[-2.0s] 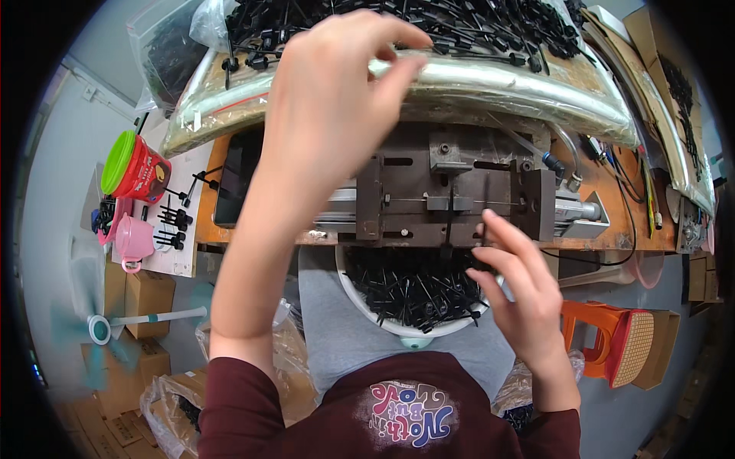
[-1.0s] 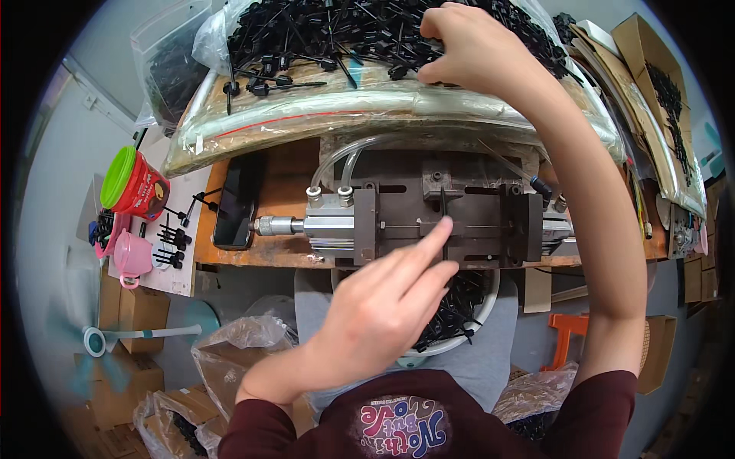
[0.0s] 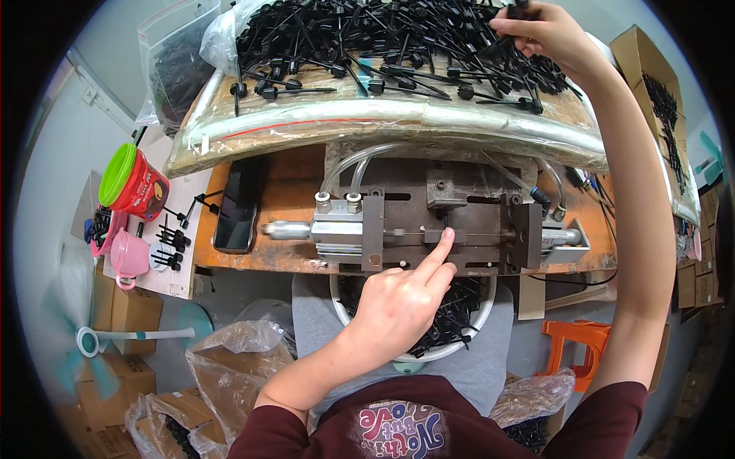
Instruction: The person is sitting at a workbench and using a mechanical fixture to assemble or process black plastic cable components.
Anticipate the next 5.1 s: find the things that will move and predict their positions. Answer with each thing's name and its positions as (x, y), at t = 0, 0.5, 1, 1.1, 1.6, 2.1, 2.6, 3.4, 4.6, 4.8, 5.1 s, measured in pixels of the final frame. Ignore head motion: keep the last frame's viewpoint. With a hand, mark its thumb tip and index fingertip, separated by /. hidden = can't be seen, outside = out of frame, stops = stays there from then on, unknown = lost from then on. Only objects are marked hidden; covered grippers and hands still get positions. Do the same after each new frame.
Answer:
bunch of black plastic parts: (511, 25) (515, 197) (537, 213) (543, 226) (479, 292) (510, 285) (500, 284) (547, 252) hidden hidden hidden
black plastic stem part: hidden hidden hidden hidden hidden hidden hidden hidden (432, 186) (442, 218) (445, 238)
left hand: (437, 291)/(442, 276) (440, 282)/(456, 245) (441, 309)/(445, 285) (443, 301)/(444, 282) (467, 318)/(471, 278) (442, 303)/(446, 281) (464, 337)/(486, 300) (439, 292)/(444, 273) (424, 245)/(430, 202) (432, 299)/(437, 270) (440, 304)/(444, 286)
right hand: (500, 31)/(506, 32) (472, 201)/(467, 204) (527, 199)/(515, 180) (530, 216)/(521, 194) (479, 291)/(482, 259) (504, 266)/(508, 244) (502, 263)/(499, 236) (526, 280)/(544, 231) (450, 251)/(465, 224) (480, 80)/(492, 58) (475, 84)/(476, 59)

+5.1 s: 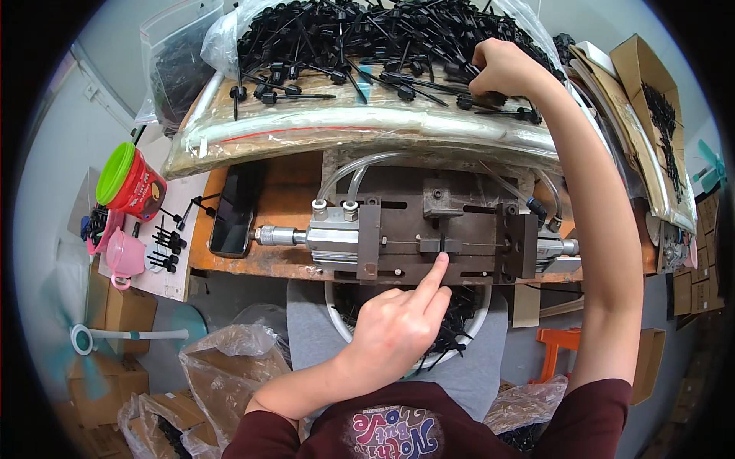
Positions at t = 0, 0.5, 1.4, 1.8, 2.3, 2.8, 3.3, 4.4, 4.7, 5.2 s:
bunch of black plastic parts: hidden (499, 79) (556, 39) (553, 155) (536, 246) (527, 268) (541, 259) (535, 265) (538, 267) (521, 272)
black plastic stem part: hidden hidden hidden hidden hidden hidden hidden (440, 250) (442, 241) (441, 266)
left hand: (436, 313)/(440, 295) (437, 301)/(442, 285) (447, 312)/(448, 264) (437, 233)/(416, 157) (435, 313)/(435, 292) (444, 311)/(451, 281) (435, 321)/(437, 299) (436, 321)/(437, 301) (440, 300)/(443, 281) (451, 359)/(469, 338)
right hand: (477, 92)/(479, 67) (510, 101)/(501, 78) (558, 25)/(541, 24) (592, 118)/(570, 114) (565, 217)/(552, 210) (552, 248)/(542, 241) (559, 241)/(550, 237) (549, 245)/(529, 250) (552, 252)/(533, 260) (521, 258)/(500, 268)

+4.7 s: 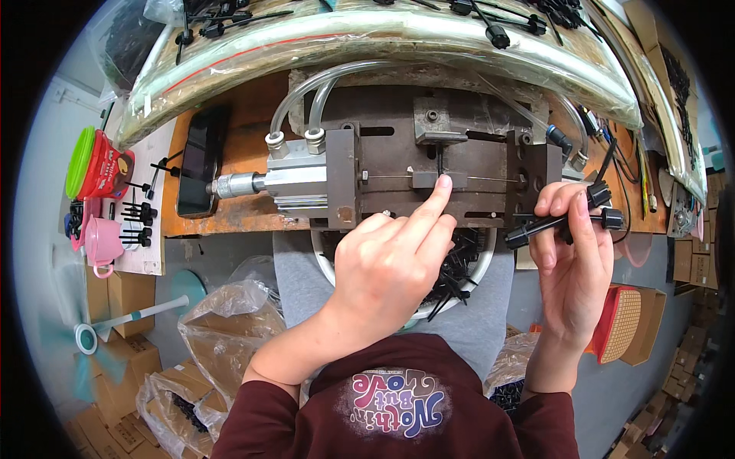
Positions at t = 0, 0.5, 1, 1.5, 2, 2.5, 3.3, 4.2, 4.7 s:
bunch of black plastic parts: (565, 215) (546, 219) (572, 253) (496, 295) (551, 269) (484, 291) hidden hidden hidden
black plastic stem part: (441, 174) (440, 207) hidden hidden hidden hidden hidden hidden hidden
black plastic stem part: hidden hidden (440, 174) (439, 195) hidden hidden hidden hidden hidden
black plastic stem part: hidden hidden hidden hidden (440, 173) (439, 197) hidden hidden hidden
black plastic stem part: hidden hidden hidden hidden hidden hidden (552, 221) (440, 172) (434, 175)
bunch of black plastic parts: hidden hidden hidden hidden hidden hidden hidden (524, 22) (553, 73)
left hand: (441, 248)/(443, 225) (455, 325)/(478, 303) (442, 248)/(442, 226) (471, 317)/(488, 280) (435, 250)/(440, 228) (481, 322)/(482, 272) (466, 275)/(473, 234) (435, 247)/(440, 226) (467, 264)/(459, 220)
right hand: (583, 198)/(559, 205) (546, 202)/(518, 212) (541, 221)/(537, 187) (475, 267)/(475, 219) (532, 222)/(541, 186) (478, 243)/(478, 196) (552, 217)/(518, 227) (517, 26)/(522, 14) (545, 77)/(540, 104)

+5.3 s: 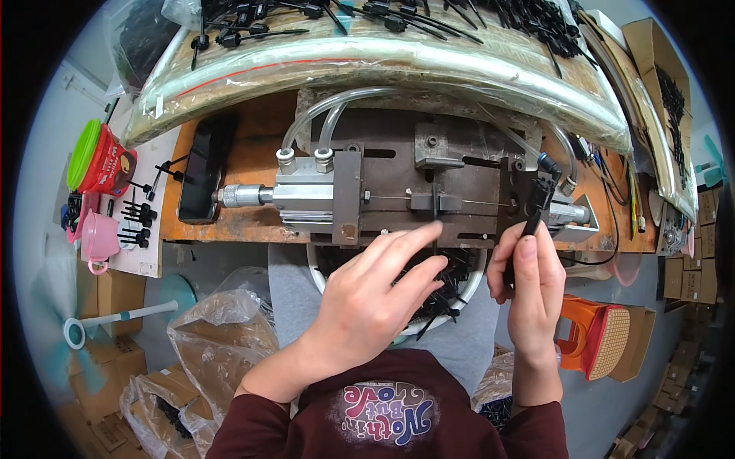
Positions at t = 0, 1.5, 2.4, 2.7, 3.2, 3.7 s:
bunch of black plastic parts: (534, 218) (516, 281) (495, 272) hidden hidden hidden
black plastic stem part: hidden (439, 205) (433, 234) hidden hidden hidden
black plastic stem part: hidden hidden hidden (542, 258) (536, 284) (433, 208)
left hand: (430, 286)/(437, 260) (434, 280)/(438, 258) (450, 332)/(466, 310) (435, 287)/(438, 263) (439, 280)/(444, 250) (428, 284)/(438, 255)
right hand: (521, 235)/(501, 253) (501, 304)/(494, 303) (496, 255)/(480, 264) (547, 250)/(509, 259) (528, 286)/(498, 283) (462, 77)/(474, 59)

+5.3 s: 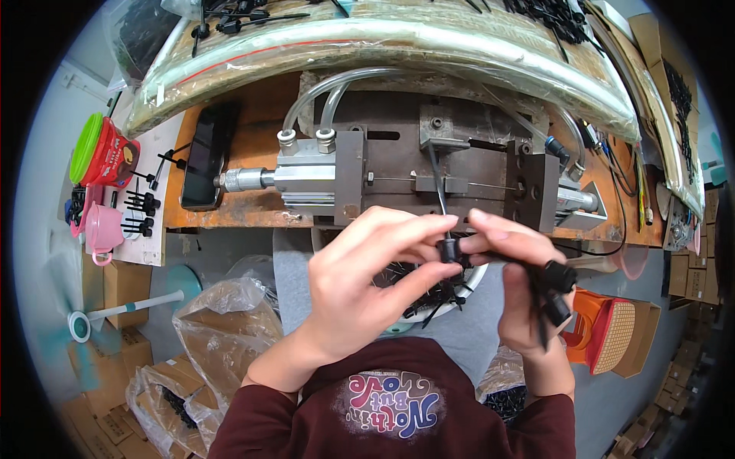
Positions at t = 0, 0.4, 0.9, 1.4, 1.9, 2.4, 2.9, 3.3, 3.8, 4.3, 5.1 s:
white basin of black parts: (413, 281) (413, 281) (413, 281) (413, 281) (413, 281) (413, 281) (413, 281) (413, 281) (413, 281) (397, 274) (398, 269)
bunch of black plastic parts: (546, 287) (579, 289) (492, 295) (538, 309) (482, 322) hidden hidden hidden hidden hidden hidden
black plastic stem part: (442, 207) (442, 181) (440, 199) hidden hidden hidden hidden hidden hidden hidden hidden
black plastic stem part: hidden hidden hidden (441, 181) (441, 203) hidden hidden hidden hidden hidden hidden
black plastic stem part: hidden hidden hidden hidden hidden (564, 268) (524, 236) (441, 187) (443, 168) hidden hidden
left hand: (436, 271)/(445, 225) (434, 252)/(441, 228) (467, 320)/(485, 274) (434, 252)/(440, 229) (477, 338)/(491, 295) (436, 255)/(438, 233) (435, 251)/(439, 227) (412, 337)/(416, 319) (410, 311)/(413, 299) (313, 224)/(304, 214) (318, 239)/(311, 207)
right hand: (497, 264)/(486, 236) (552, 271)/(539, 256) (497, 247)/(490, 223) (528, 251)/(536, 223) (483, 259)/(492, 221) (532, 274)/(522, 295) (504, 263)/(533, 236) (432, 246)/(436, 226) (439, 238)/(436, 207) (432, 325)/(464, 280) (409, 268)/(437, 215)

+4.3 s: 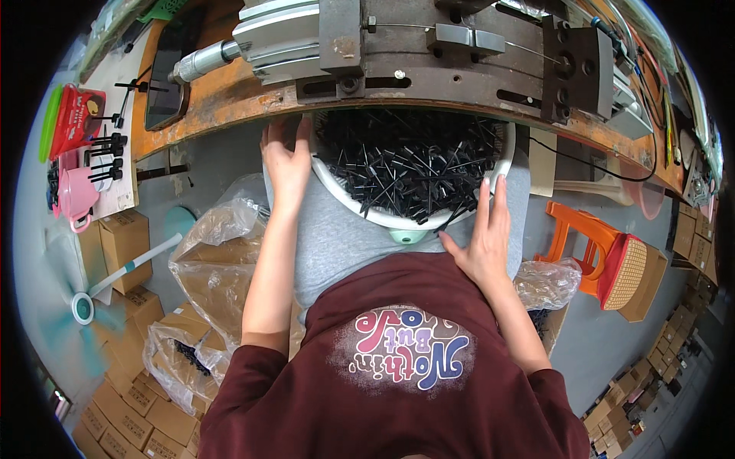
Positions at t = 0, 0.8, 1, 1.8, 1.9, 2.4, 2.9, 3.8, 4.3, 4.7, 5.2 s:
left hand: (306, 123)/(294, 114) (314, 142)/(303, 107) (320, 147)/(303, 115) (318, 150)/(299, 132) (328, 146)/(306, 128) (331, 149)/(310, 129) (330, 146)/(311, 126) (326, 146)/(307, 128) stops
right hand: (449, 234)/(488, 181) (421, 168)/(453, 106) (427, 165)/(454, 99) outside outside/(469, 445) (413, 398)/(419, 383) (404, 368)/(412, 361) (371, 380)/(359, 358) (381, 379)/(375, 366) (430, 354)/(412, 345) (443, 404)/(423, 375)

